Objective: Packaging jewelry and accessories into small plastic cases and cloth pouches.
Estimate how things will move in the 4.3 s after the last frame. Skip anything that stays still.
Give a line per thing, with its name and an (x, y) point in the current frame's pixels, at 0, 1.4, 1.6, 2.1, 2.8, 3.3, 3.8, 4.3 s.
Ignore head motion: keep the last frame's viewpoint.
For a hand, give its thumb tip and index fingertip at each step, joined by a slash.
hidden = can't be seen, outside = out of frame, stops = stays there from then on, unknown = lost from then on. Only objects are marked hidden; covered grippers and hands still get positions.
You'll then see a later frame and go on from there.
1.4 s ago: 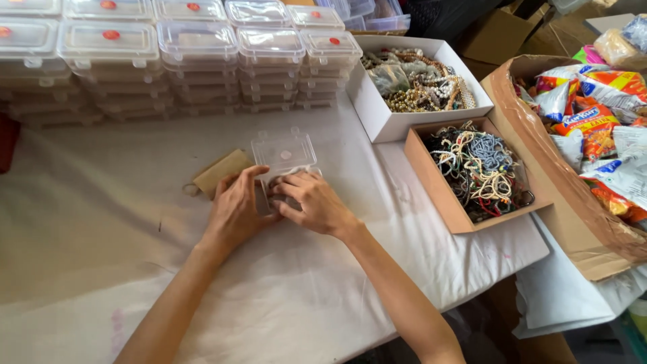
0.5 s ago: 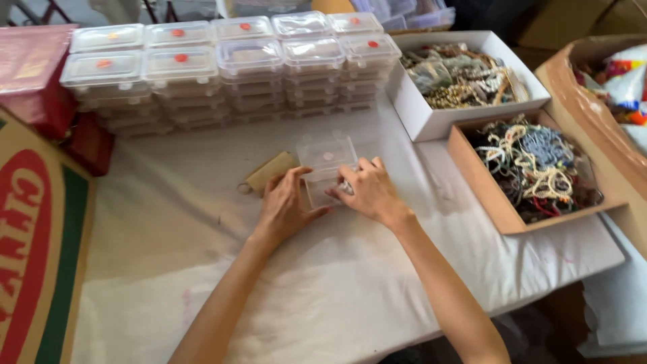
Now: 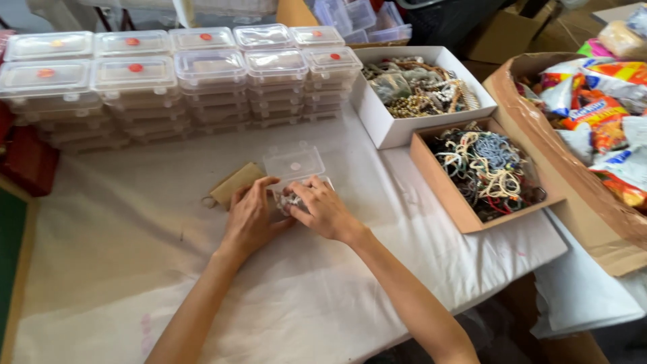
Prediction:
small clear plastic case with red sticker: (297, 182) (289, 192) (291, 192) (292, 189) (291, 192) (293, 197) (302, 185) (302, 185)
crumpled white wiping rag: (288, 200) (302, 187) (310, 179) (295, 186) (306, 198) (305, 177) (399, 153) (401, 165)
left hand: (293, 219)/(274, 179) (296, 223)/(271, 180) (298, 224)/(275, 182) (298, 221)/(275, 181) (299, 220)/(274, 179) (298, 224)/(273, 177) (254, 182)/(232, 159) (231, 182)/(211, 164)
right hand: (289, 208)/(289, 191) (311, 201)/(304, 203) (308, 198)/(305, 196) (298, 199)/(289, 193) (301, 194)/(305, 185) (301, 181)/(308, 159) (372, 159)/(382, 145) (330, 160)/(334, 158)

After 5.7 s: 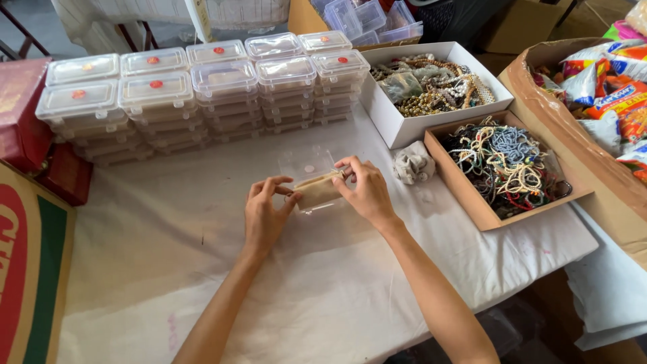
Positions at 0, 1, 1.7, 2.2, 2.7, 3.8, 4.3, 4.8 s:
left hand: (299, 194)/(288, 179) (315, 209)/(309, 194) (321, 216)/(313, 192) (320, 213)/(315, 193) (284, 198)/(280, 186) (290, 196)/(276, 173) (289, 196)/(279, 171) (283, 188)/(287, 187)
right hand: (334, 178)/(339, 167) (336, 183)/(335, 179) (339, 178)/(340, 171) (342, 177)/(341, 166) (345, 177)/(344, 169) (342, 180)/(340, 158) (341, 179)/(340, 164) (348, 168)/(341, 164)

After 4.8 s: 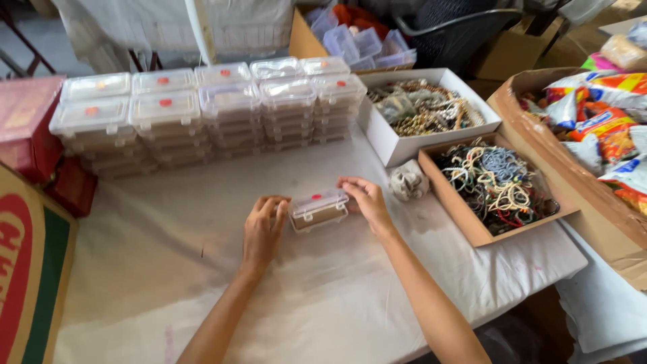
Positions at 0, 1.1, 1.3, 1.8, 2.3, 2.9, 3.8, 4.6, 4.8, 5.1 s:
crumpled white wiping rag: (408, 182) (408, 182) (408, 182) (408, 182) (408, 182) (402, 173) (323, 195) (308, 211) (333, 202) (298, 215)
left hand: (284, 203)/(288, 202) (296, 209)/(294, 204) (301, 211)/(294, 204) (303, 212)/(295, 203) (303, 213)/(295, 205) (319, 235)/(302, 199) (310, 237)/(303, 202) (304, 235)/(290, 196) stops
right hand: (346, 185)/(339, 181) (341, 197)/(327, 189) (335, 196)/(329, 184) (339, 233)/(325, 190) (338, 232)/(333, 176) (386, 175)/(393, 163) (325, 208)/(315, 201) (311, 223)/(306, 212) (341, 205)/(329, 200) (307, 228)/(298, 220)

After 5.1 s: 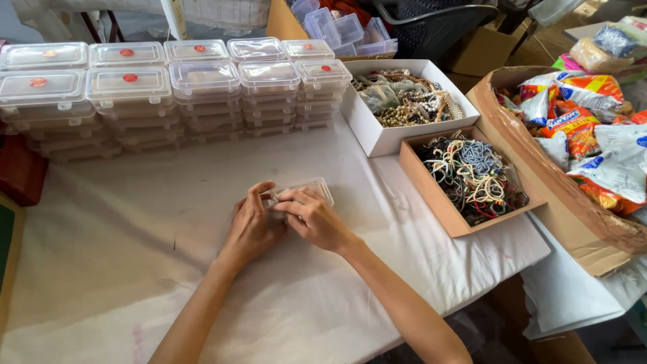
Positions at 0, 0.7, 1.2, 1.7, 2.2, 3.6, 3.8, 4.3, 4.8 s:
crumpled white wiping rag: (278, 205) (283, 204) (279, 194) (276, 193) (313, 208) (311, 184) (295, 194) (303, 195) (298, 187)
right hand: (287, 218)/(278, 209) (297, 213)/(291, 215) (295, 209)/(276, 201) (292, 223)/(276, 209) (322, 191)/(311, 190) (323, 194)/(307, 192) (304, 203)/(294, 201) (293, 213)/(300, 206) (308, 199)/(295, 194)

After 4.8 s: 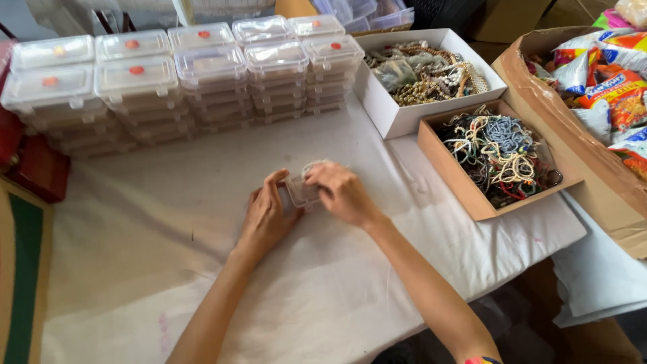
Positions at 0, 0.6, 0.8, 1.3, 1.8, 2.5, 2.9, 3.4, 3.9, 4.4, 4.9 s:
small clear plastic case with red sticker: (308, 187) (320, 185) (311, 191) (312, 187) (311, 190) (311, 193) (323, 189) (311, 192) (316, 189) (310, 191) (316, 187)
crumpled white wiping rag: (312, 176) (298, 189) (316, 175) (299, 187) (302, 188) (320, 191) (300, 199) (316, 179) (334, 186) (313, 189) (298, 189)
right hand: (323, 188)/(309, 183) (302, 206)/(300, 207) (327, 187)/(322, 185) (314, 199)/(311, 200) (316, 195)/(304, 183) (339, 195)/(329, 198) (306, 212)/(297, 198) (326, 187)/(317, 173) (337, 193)/(332, 190) (319, 193)/(310, 184) (308, 196)/(295, 185)

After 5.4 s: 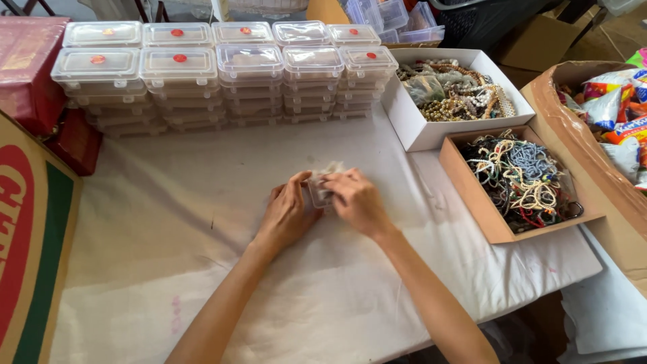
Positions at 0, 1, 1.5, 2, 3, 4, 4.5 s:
small clear plastic case with red sticker: (330, 189) (335, 191) (337, 188) (338, 192) (257, 118) (104, 38) hidden
crumpled white wiping rag: (326, 182) (346, 171) (319, 194) (383, 166) (412, 163) stops
left hand: (321, 213)/(305, 174) (321, 214)/(307, 175) (318, 215)/(308, 174) (321, 215)/(313, 185) (249, 137)/(268, 122) (98, 59)/(106, 31) (286, 156)/(291, 138)
right hand: (335, 195)/(324, 187) (358, 180)/(343, 174) (332, 209)/(328, 208) (382, 176)/(378, 178) (376, 159)/(379, 149) (328, 188)/(328, 173) (334, 173)/(330, 161)

